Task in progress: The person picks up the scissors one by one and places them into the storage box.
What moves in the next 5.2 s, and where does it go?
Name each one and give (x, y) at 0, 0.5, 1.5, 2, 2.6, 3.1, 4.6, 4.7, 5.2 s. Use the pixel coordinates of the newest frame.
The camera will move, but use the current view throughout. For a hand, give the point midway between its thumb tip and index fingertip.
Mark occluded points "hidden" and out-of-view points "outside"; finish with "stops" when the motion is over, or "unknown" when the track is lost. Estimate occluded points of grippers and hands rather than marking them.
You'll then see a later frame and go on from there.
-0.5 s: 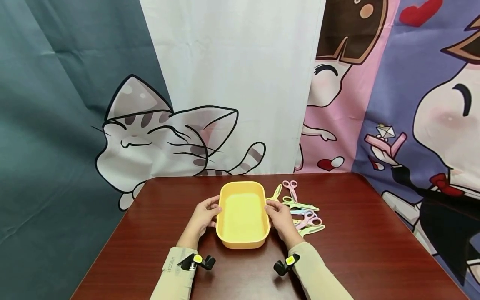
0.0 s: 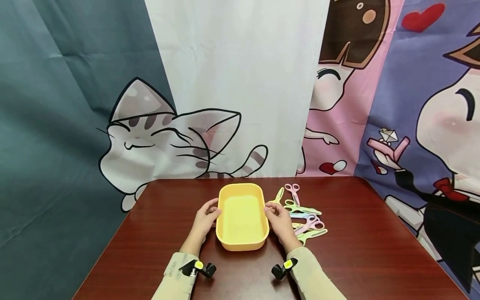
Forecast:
right hand: (265, 208) (293, 198) (297, 203) (304, 200) (304, 199) (304, 204) (295, 200) stops

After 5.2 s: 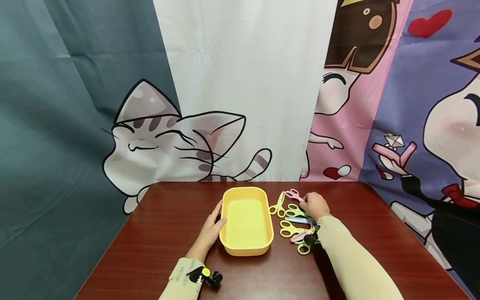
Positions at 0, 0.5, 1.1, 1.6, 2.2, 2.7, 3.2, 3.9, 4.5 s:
pink scissors: (297, 197) (280, 184) (245, 191) (241, 205) (238, 208) (239, 208) (239, 208) stops
left hand: (223, 210) (222, 210) (223, 209) (222, 209) (223, 210) (223, 209) (223, 211) (224, 215) (225, 219)
right hand: (303, 205) (286, 192) (254, 195) (248, 206) (247, 209) (246, 210) (245, 209) (242, 204) (273, 181)

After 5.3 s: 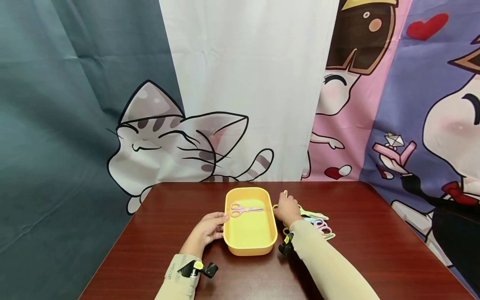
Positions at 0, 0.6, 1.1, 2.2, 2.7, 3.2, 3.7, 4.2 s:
yellow scissors: (283, 201) (280, 199) (281, 191) (254, 196) (247, 209) (247, 220) stops
right hand: (276, 204) (277, 201) (278, 195) (256, 203) (252, 216) (255, 226) stops

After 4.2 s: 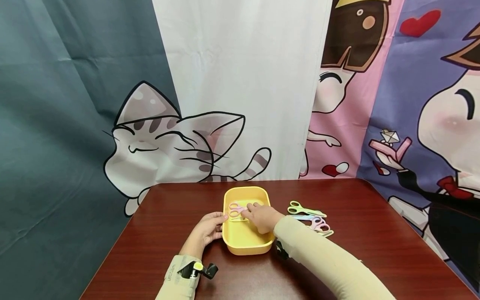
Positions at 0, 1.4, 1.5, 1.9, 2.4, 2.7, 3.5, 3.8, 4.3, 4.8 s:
pink scissors: (317, 224) (317, 224) (317, 224) (317, 224) (317, 224) (321, 227) (305, 217) (304, 217) (302, 218) (300, 218)
right hand: (251, 224) (246, 210) (252, 206) (288, 208) (293, 227) (293, 232) (298, 229) (302, 227) stops

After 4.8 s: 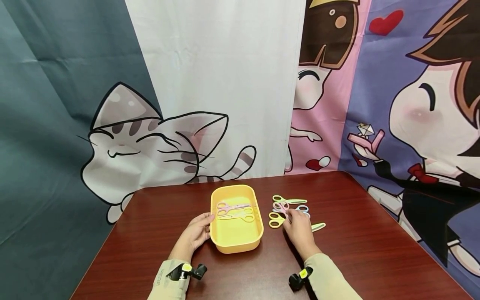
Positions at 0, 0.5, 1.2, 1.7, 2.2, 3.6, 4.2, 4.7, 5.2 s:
pink scissors: (284, 212) (280, 207) (265, 197) (246, 197) (230, 209) (231, 228) stops
right hand: (288, 219) (283, 213) (269, 203) (250, 204) (236, 212) (235, 229) (232, 228) stops

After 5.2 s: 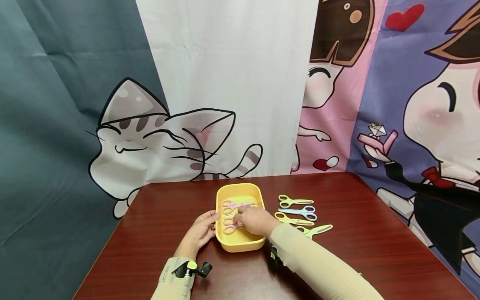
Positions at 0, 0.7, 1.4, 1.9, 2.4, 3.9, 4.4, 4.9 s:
yellow scissors: (292, 220) (292, 220) (292, 220) (298, 229) (298, 231) (295, 237) stops
right hand: (236, 226) (276, 209) (281, 216) (277, 221) (276, 221) (275, 232) (281, 232) (282, 233)

